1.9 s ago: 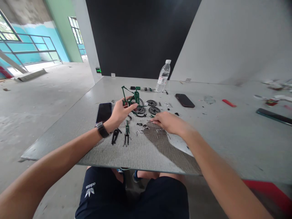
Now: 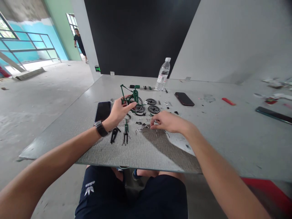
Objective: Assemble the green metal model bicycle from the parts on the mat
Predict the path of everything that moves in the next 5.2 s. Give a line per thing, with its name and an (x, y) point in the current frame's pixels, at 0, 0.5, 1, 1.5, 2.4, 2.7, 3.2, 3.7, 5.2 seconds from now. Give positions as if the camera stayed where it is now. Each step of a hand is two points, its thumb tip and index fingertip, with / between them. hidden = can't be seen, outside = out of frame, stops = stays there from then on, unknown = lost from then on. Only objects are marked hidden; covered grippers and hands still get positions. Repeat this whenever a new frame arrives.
small dark screwdriver: (156, 122) (157, 120) (159, 117) (160, 115) (157, 119) (160, 116) (162, 118) (158, 120) (157, 120)
right hand: (150, 127)/(153, 128) (152, 125)/(154, 126) (153, 118)/(154, 119) (154, 119)/(152, 121) (153, 121)/(151, 122) (153, 116)/(153, 118) (155, 120)/(156, 121) (154, 123)/(154, 124) (153, 122)/(153, 124)

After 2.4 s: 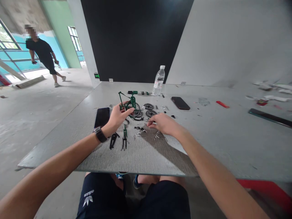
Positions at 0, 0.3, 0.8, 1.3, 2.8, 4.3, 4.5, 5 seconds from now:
small dark screwdriver: (154, 123) (157, 120) (159, 122) (155, 124) (154, 124) (144, 111) (145, 111) (146, 110)
left hand: (135, 108)/(134, 104) (135, 108)/(133, 104) (135, 108)/(133, 104) (135, 108)/(133, 103) (135, 108)/(133, 104) (136, 112)/(136, 107) (135, 114)/(137, 107) (135, 114)/(137, 111)
right hand: (150, 125)/(148, 126) (150, 121)/(150, 123) (152, 124)/(153, 126) (152, 128)/(151, 128) (150, 127)/(151, 128) (141, 113)/(140, 116) (141, 113)/(141, 115) (141, 112)/(142, 110)

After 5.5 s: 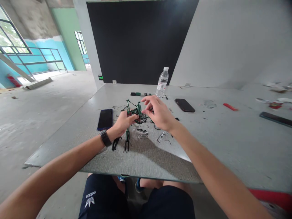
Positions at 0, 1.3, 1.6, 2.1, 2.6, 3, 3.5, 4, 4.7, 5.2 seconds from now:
right hand: (144, 110)/(142, 103) (145, 106)/(142, 102) (143, 107)/(141, 103) (142, 108)/(140, 105) (142, 108)/(138, 107) (142, 109)/(140, 108) (140, 110)/(142, 110) (142, 109)/(141, 111) (140, 110)/(143, 112) (142, 109)/(139, 109)

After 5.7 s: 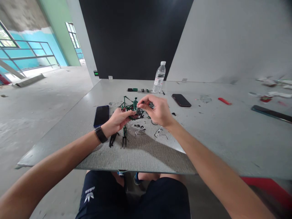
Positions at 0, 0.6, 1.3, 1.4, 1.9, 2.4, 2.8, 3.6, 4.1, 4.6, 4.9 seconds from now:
small dark screwdriver: (141, 105) (140, 105) (147, 104) (147, 105) (147, 105) (151, 94) (146, 99) (145, 100) (144, 101) (144, 104) (149, 95)
left hand: (137, 112)/(135, 111) (137, 111)/(134, 111) (134, 105)/(132, 105) (133, 104)/(131, 105) (134, 105)/(132, 105) (135, 108)/(135, 109) (136, 110)/(137, 110) (137, 110)/(138, 110) (137, 110)/(137, 111) (137, 111)/(136, 112) (135, 106)/(134, 108)
right hand: (138, 104)/(139, 106) (137, 105)/(139, 107) (141, 107)/(142, 106) (141, 107)/(141, 107) (141, 107)/(142, 106) (150, 94)/(143, 96) (144, 98)/(141, 100) (142, 99)/(139, 101) (140, 102)/(139, 102) (139, 104)/(140, 105) (146, 95)/(146, 97)

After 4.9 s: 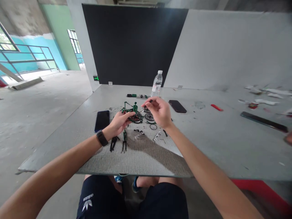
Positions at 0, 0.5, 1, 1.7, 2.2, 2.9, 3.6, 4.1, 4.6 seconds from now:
green model bicycle frame with wheel: (133, 113) (132, 113) (135, 111) (133, 111) (120, 109) (124, 116) stops
small dark screwdriver: (148, 103) hidden hidden hidden (158, 109) (161, 115) (160, 124) (158, 121) (153, 123)
left hand: (135, 112)/(134, 114) (131, 108)/(131, 107) (128, 103)/(135, 106) (135, 113)/(133, 113) (121, 105)/(122, 108) (126, 110)/(125, 115) stops
right hand: (145, 103)/(145, 104) (138, 118)/(136, 111) (139, 115)/(137, 108) (136, 113)/(141, 109) (155, 104)/(153, 110) (161, 114)/(158, 116) (153, 128)/(156, 130) (152, 120)/(154, 122) (145, 126)/(147, 127)

